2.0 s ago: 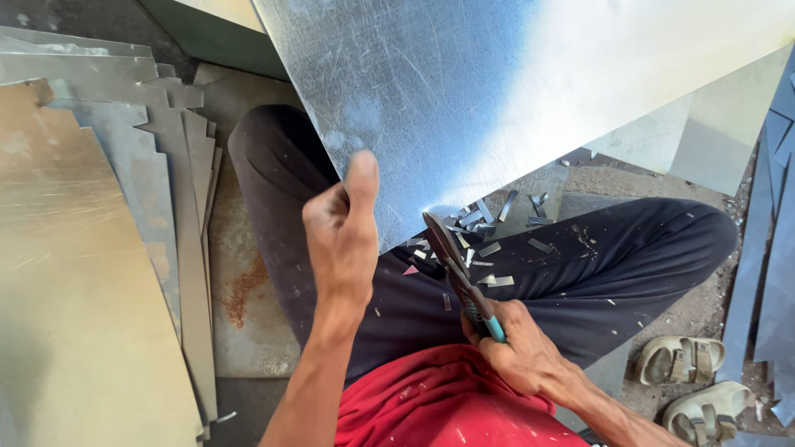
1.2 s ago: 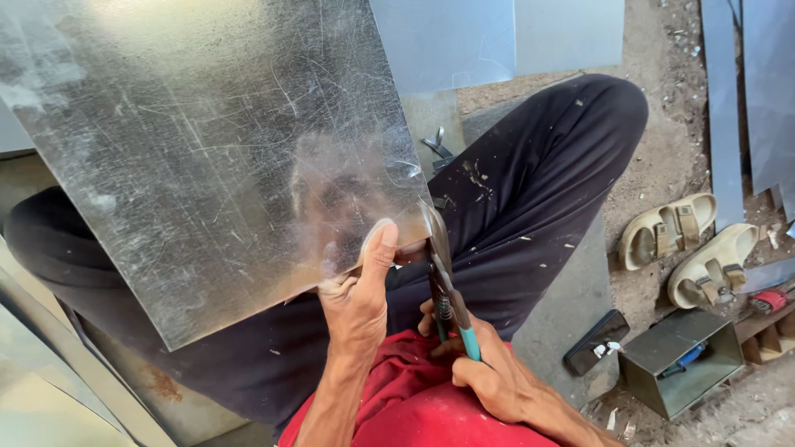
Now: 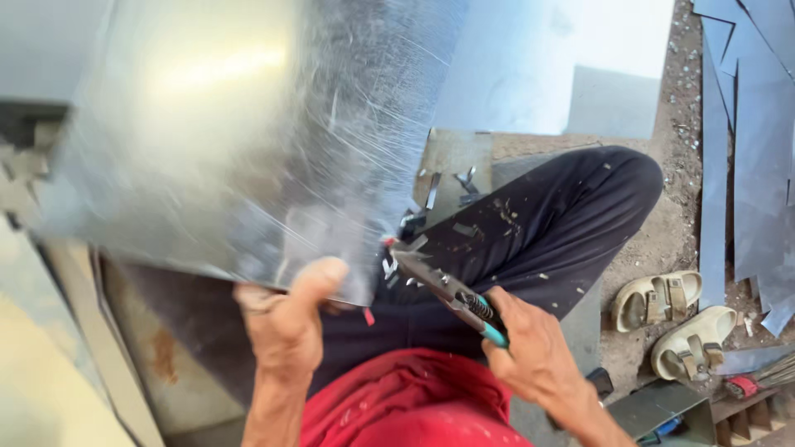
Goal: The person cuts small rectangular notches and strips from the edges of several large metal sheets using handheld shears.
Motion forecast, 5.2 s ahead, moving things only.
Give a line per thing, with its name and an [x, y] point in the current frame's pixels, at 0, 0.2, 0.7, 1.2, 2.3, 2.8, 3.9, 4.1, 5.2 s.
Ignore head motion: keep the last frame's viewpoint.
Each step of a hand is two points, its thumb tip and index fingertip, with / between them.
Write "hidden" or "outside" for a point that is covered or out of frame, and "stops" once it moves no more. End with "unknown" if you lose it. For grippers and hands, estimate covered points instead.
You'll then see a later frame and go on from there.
metal shears with teal handles: [450, 292] [451, 302] [411, 261] [389, 255] [412, 274] [430, 290] [500, 309] [499, 303] [497, 314]
scratched shiny metal sheet: [255, 124] [223, 59] [255, 59] [264, 63] [281, 68] outside [405, 56] [399, 57] [395, 39]
left hand: [333, 267]/[321, 251] [339, 248]/[306, 222] [260, 247]/[221, 199] [267, 255]/[232, 206] [345, 240]/[324, 201] [336, 232]/[320, 205] [490, 248]/[487, 238] [493, 247]/[490, 236] [364, 263]/[356, 254]
right hand: [496, 337]/[495, 315] [474, 358]/[475, 348] [460, 335]/[421, 302] [444, 309]/[420, 292] [442, 341]/[430, 322] [452, 344]/[439, 337] [502, 387]/[473, 341] [501, 377]/[483, 344] [501, 392]/[485, 373]

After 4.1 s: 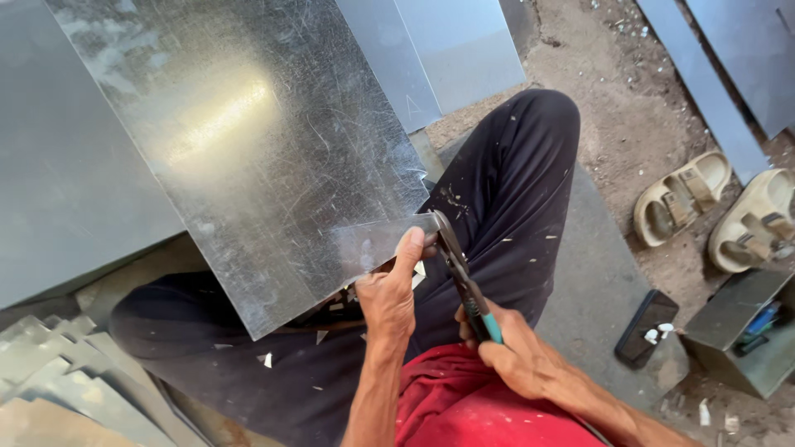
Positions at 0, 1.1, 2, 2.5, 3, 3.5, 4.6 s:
metal shears with teal handles: [463, 281] [471, 290] [399, 314] [402, 299] [405, 286] [411, 292] [385, 268]
scratched shiny metal sheet: [242, 130] [240, 116] [285, 113] [265, 106] [280, 79] [248, 123] [140, 160]
left hand: [417, 238]/[416, 228] [310, 303]/[307, 296] [308, 324]/[278, 320] [256, 210]/[275, 229] [250, 228]/[185, 196] [214, 333]/[218, 321] [101, 328]/[124, 318]
right hand: [488, 350]/[465, 324] [497, 364]/[481, 351] [457, 349]/[444, 339] unknown

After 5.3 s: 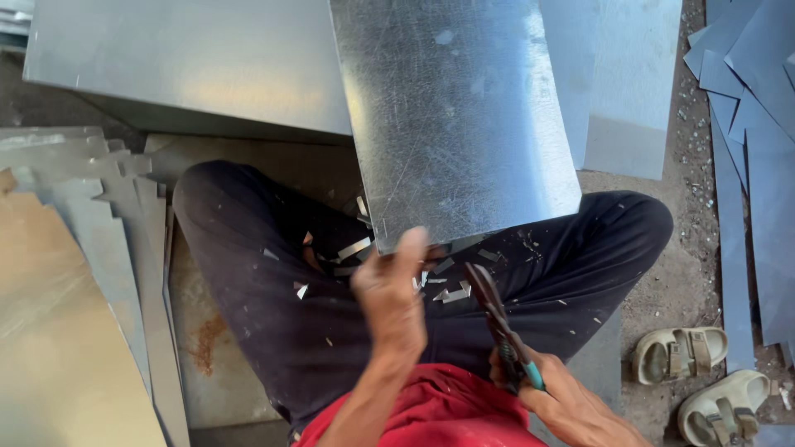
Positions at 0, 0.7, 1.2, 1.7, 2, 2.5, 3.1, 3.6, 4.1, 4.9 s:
metal shears with teal handles: [502, 328] [485, 304] [542, 324] [528, 311] [531, 306] [497, 333] [472, 323] [502, 340] [543, 324] [524, 319]
scratched shiny metal sheet: [453, 106] [482, 124] [371, 122] [310, 158] [321, 161] [358, 137] [416, 136] [366, 133] [304, 160] [271, 96]
left hand: [419, 235]/[425, 240] [416, 245]/[413, 240] [447, 220]/[447, 260] [518, 239]/[512, 230] [519, 234]/[516, 227] [404, 268]/[393, 255] [419, 297]/[400, 247] [407, 270]/[409, 259] [551, 258]/[538, 244] [442, 230]/[436, 226]
right hand: [528, 399]/[506, 374] [517, 356]/[503, 341] [565, 385]/[542, 361] [532, 374]/[519, 354] [525, 363]/[520, 361] [532, 398]/[501, 358] [510, 385]/[495, 364] [528, 389]/[523, 380] [536, 390]/[512, 347] [545, 374]/[536, 361]

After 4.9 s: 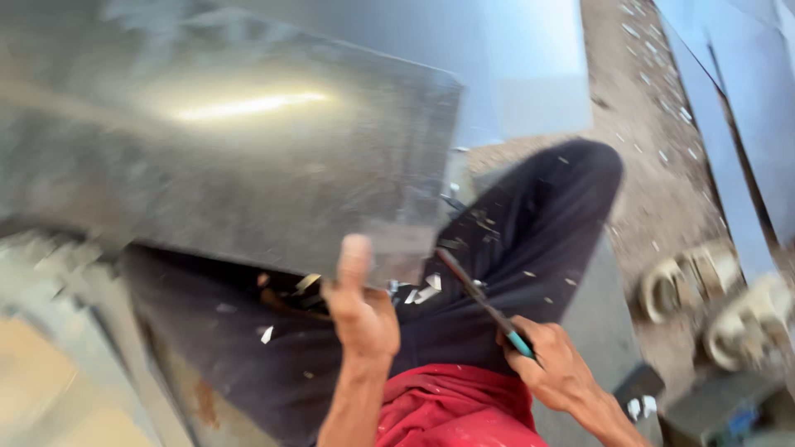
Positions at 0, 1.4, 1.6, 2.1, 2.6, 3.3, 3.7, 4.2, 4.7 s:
metal shears with teal handles: [487, 303] [382, 316] [403, 315] [371, 331] [370, 325] [448, 306] [442, 297] [459, 313] [470, 305]
scratched shiny metal sheet: [211, 137] [79, 421] stops
smooth matte metal sheet: [410, 31] [179, 118] [183, 142] [231, 172] [232, 177] [259, 187] [250, 188] [198, 208] [290, 162]
left hand: [358, 241]/[355, 238] outside [191, 299]/[189, 297] [269, 302]/[265, 281] [222, 244]/[240, 296] [383, 255]/[390, 246] [379, 256]/[387, 251] [378, 251]/[362, 247] [407, 259]/[399, 242]
right hand: [515, 354]/[507, 342] [419, 358]/[398, 345] [433, 370]/[416, 354] [401, 396]/[383, 373] [403, 378]/[402, 371] [465, 380]/[433, 335] [455, 357]/[448, 346] [472, 369]/[470, 359] [477, 386]/[450, 359]

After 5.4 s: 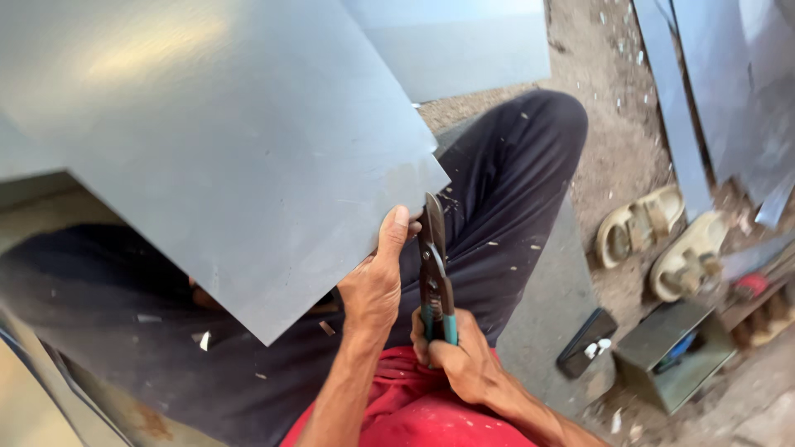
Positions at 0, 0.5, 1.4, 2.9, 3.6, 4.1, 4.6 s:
metal shears with teal handles: [435, 271] [369, 318] [446, 293] [398, 316] [427, 305] [414, 302] [357, 265]
smooth matte metal sheet: [217, 124] [122, 169] [232, 150] [328, 133] [303, 14] [244, 70] [198, 71]
left hand: [403, 215]/[402, 205] [233, 333]/[204, 299] [353, 283]/[349, 273] [298, 312]/[266, 307] [312, 230]/[332, 211] [199, 299]/[196, 272] [210, 319]/[189, 322]
right hand: [438, 352]/[425, 343] [425, 370]/[385, 337] [480, 338]/[469, 325] [439, 362]/[435, 353] [448, 355]/[449, 345] [460, 335]/[438, 314] [417, 293]/[388, 273]

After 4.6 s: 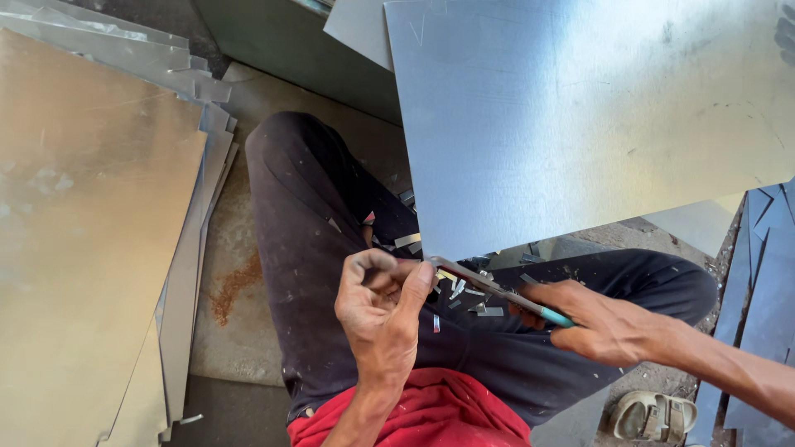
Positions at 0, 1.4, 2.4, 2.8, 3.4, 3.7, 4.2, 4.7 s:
metal shears with teal handles: [503, 293] [517, 348] [557, 374] [554, 363] [548, 343] [532, 388] [485, 334] [486, 325]
smooth matte metal sheet: [584, 112] [560, 168] [485, 128] [488, 157] [477, 154] [471, 127] [474, 139] [463, 135]
left hand: [426, 269]/[399, 261] [489, 283]/[492, 268] [530, 234]/[526, 264] [568, 274]/[559, 266] [572, 270]/[568, 264] [482, 241]/[472, 232] [452, 280]/[414, 257] [454, 284]/[414, 264]
right hand: [559, 343]/[522, 315] [536, 422]/[510, 390] [546, 446]/[526, 403] [555, 437]/[531, 395] [539, 408]/[524, 397] outside/[534, 429] [520, 406]/[476, 341] [508, 379]/[502, 369]

